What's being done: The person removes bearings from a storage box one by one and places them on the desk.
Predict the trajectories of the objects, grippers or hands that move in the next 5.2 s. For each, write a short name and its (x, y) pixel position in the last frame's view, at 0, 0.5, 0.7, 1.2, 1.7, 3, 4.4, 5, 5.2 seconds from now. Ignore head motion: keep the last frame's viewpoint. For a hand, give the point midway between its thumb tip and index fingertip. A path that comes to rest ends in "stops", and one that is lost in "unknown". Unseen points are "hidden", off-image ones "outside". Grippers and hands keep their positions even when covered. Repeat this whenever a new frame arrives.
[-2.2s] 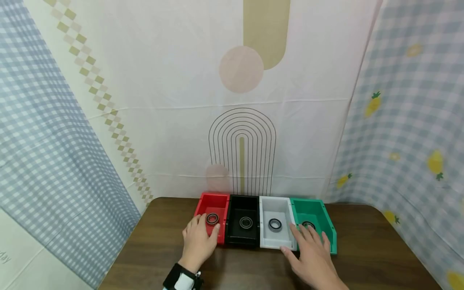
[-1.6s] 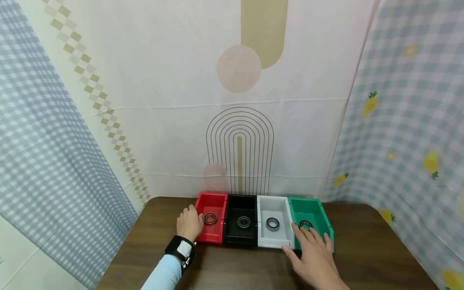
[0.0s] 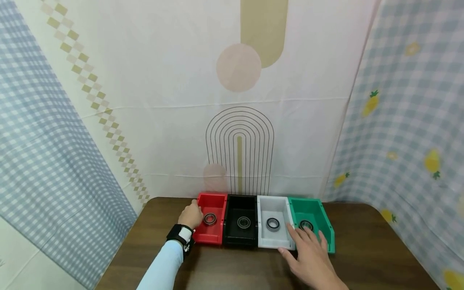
right hand: (284, 236) (281, 240) (280, 240) (272, 240) (244, 239) (213, 225) (209, 223) stops

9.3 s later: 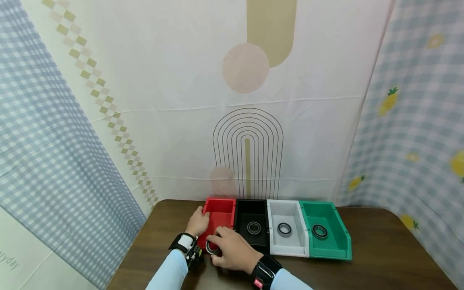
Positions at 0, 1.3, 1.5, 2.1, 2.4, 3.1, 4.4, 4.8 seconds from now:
black and silver ball bearing: (212, 246) (212, 261) (211, 261) (208, 276) (206, 277) (206, 278) (207, 277) (211, 276)
right hand: (212, 248) (211, 261) (210, 263) (207, 278) (207, 280) (205, 279) (207, 279) (219, 256)

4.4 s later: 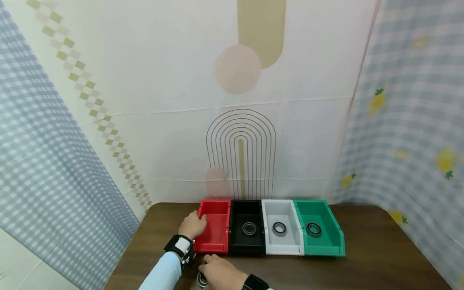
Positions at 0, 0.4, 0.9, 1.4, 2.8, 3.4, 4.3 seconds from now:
left hand: (206, 216) (201, 211) (206, 234) (204, 246) (226, 247) (240, 226) (232, 214)
right hand: (203, 282) (215, 257) (258, 235) (259, 237) (261, 238) (261, 242) (260, 245)

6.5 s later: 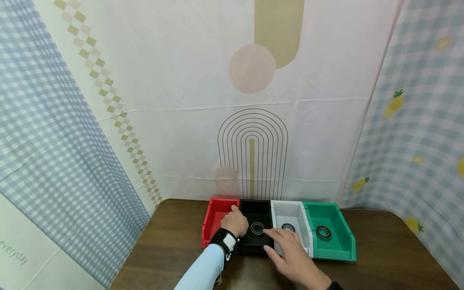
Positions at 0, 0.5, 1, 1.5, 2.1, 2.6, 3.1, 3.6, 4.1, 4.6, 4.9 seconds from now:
right hand: (265, 239) (261, 236) (254, 230) (254, 231) (252, 232) (255, 229) stops

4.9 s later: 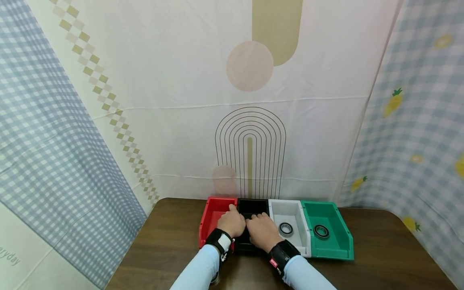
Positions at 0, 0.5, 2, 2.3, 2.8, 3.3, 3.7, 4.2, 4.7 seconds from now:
black and silver ball bearing: hidden hidden hidden hidden hidden hidden hidden (252, 222) (256, 242)
right hand: (254, 230) (253, 228) (249, 218) (249, 218) (249, 217) (249, 217) (249, 216) (251, 219) (253, 240)

